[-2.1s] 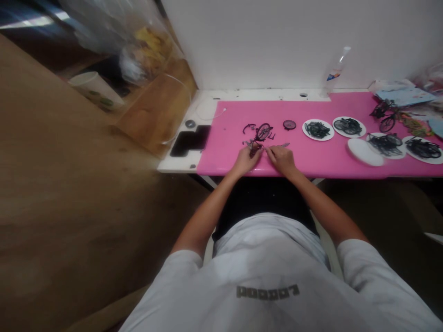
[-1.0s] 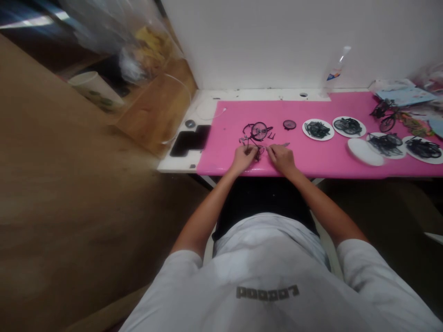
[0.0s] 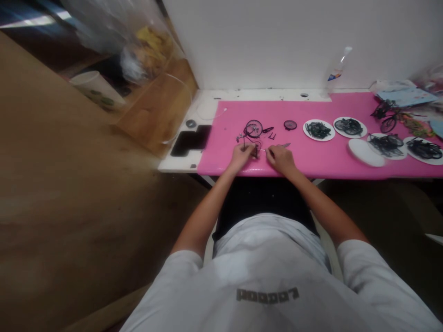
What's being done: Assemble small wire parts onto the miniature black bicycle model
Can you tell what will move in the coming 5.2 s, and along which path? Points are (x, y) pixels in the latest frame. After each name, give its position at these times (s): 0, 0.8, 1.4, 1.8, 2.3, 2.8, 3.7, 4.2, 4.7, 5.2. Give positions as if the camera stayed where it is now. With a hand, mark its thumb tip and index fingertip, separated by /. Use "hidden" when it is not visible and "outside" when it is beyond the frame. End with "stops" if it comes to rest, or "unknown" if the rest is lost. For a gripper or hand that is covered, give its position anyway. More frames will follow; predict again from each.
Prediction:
miniature black bicycle model: (251, 138) (251, 139) (251, 139) (251, 139) (251, 138) (239, 135) stops
small screwdriver: (267, 149) (265, 149) (295, 138) (295, 140) (297, 138) (292, 138) (295, 143) stops
left hand: (258, 142)/(256, 148) (257, 142)/(257, 148) (256, 142)/(256, 149) (256, 144)/(256, 148) (256, 143)/(255, 148) (244, 135)/(246, 139) stops
right hand: (267, 151)/(269, 154) (266, 151)/(267, 152) (292, 137)/(294, 142) (293, 140)/(294, 143) (298, 136)/(296, 138) (292, 138)/(288, 138) (248, 132)/(250, 129) stops

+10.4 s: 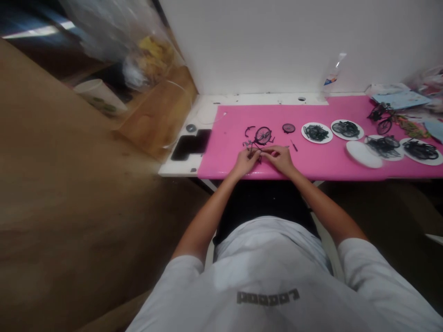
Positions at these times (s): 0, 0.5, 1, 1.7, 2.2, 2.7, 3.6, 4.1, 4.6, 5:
left hand: (261, 152)/(261, 156) (261, 151)/(263, 153) (262, 152)/(263, 153) (260, 151)/(261, 150) (257, 148)/(260, 151) (259, 149)/(260, 151) (259, 149)/(259, 147) stops

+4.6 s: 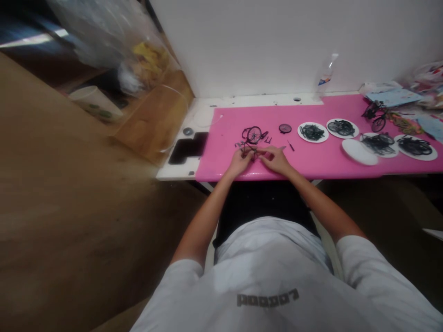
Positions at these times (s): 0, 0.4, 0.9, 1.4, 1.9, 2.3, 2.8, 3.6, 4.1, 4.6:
miniature black bicycle model: (251, 144) (250, 143) (248, 143) (248, 143) (245, 141) (244, 141) (245, 142) (245, 141) (245, 142) (237, 140)
left hand: (255, 150)/(256, 148) (255, 151)/(256, 148) (254, 150)/(255, 147) (254, 149)/(255, 145) (251, 148)/(252, 145) (250, 147)/(252, 145) (251, 148)/(252, 145) (251, 148)/(252, 145) (251, 149)/(252, 145) (246, 144)/(245, 141)
right hand: (261, 157)/(256, 151) (261, 158)/(255, 151) (261, 159)/(254, 150) (262, 160)/(254, 149) (261, 156)/(256, 149) (262, 162)/(254, 155) stops

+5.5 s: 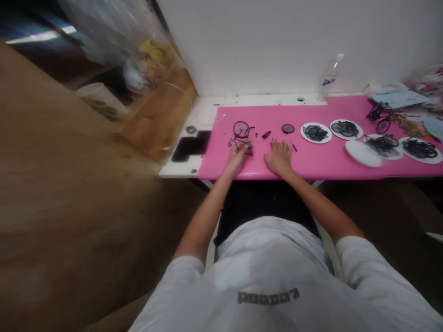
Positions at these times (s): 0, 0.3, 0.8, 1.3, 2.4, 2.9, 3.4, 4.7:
miniature black bicycle model: (241, 139) (241, 139) (239, 139) (240, 140) (239, 139) (239, 139) (241, 139) (257, 139)
black miniature chain and sprocket piece: (267, 135) (267, 135) (267, 135) (267, 135) (267, 135) (263, 136) (264, 134) (264, 152)
left hand: (249, 144)/(249, 141) (250, 144)/(248, 141) (248, 144)/(248, 140) (248, 144)/(248, 140) (247, 143)/(247, 139) (248, 143)/(247, 139) (250, 143)/(250, 140) (264, 147)/(263, 144)
right hand: (266, 154)/(271, 143) (267, 154)/(272, 145) (267, 155)/(271, 145) (267, 155)/(273, 141) (266, 149)/(270, 136) (268, 138)/(262, 137) (266, 135)/(262, 133) (264, 144)/(263, 143)

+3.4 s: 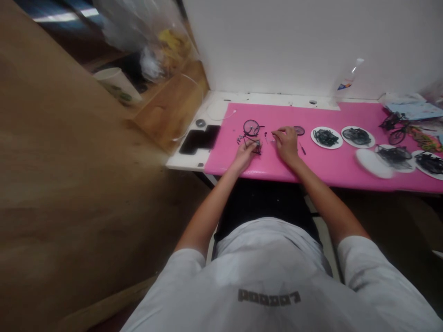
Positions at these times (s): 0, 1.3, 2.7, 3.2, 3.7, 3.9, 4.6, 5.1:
miniature black bicycle model: (251, 137) (268, 139) (270, 141) (270, 141) (270, 140) (269, 139) (268, 140) (257, 136)
black miniature chain and sprocket piece: (275, 135) (274, 153) (277, 153) (278, 154) (277, 153) (277, 152) (276, 151) (263, 144)
left hand: (259, 143)/(259, 140) (274, 148)/(273, 145) (279, 158)/(277, 146) (280, 158)/(278, 147) (280, 156)/(277, 147) (280, 155)/(277, 147) (279, 154)/(276, 147) (268, 147)/(263, 143)
right hand: (276, 136)/(271, 134) (275, 145)/(274, 143) (276, 148)/(276, 147) (275, 148)/(276, 148) (276, 148)/(276, 147) (278, 147)/(277, 146) (277, 146)/(277, 147) (285, 141)/(284, 143)

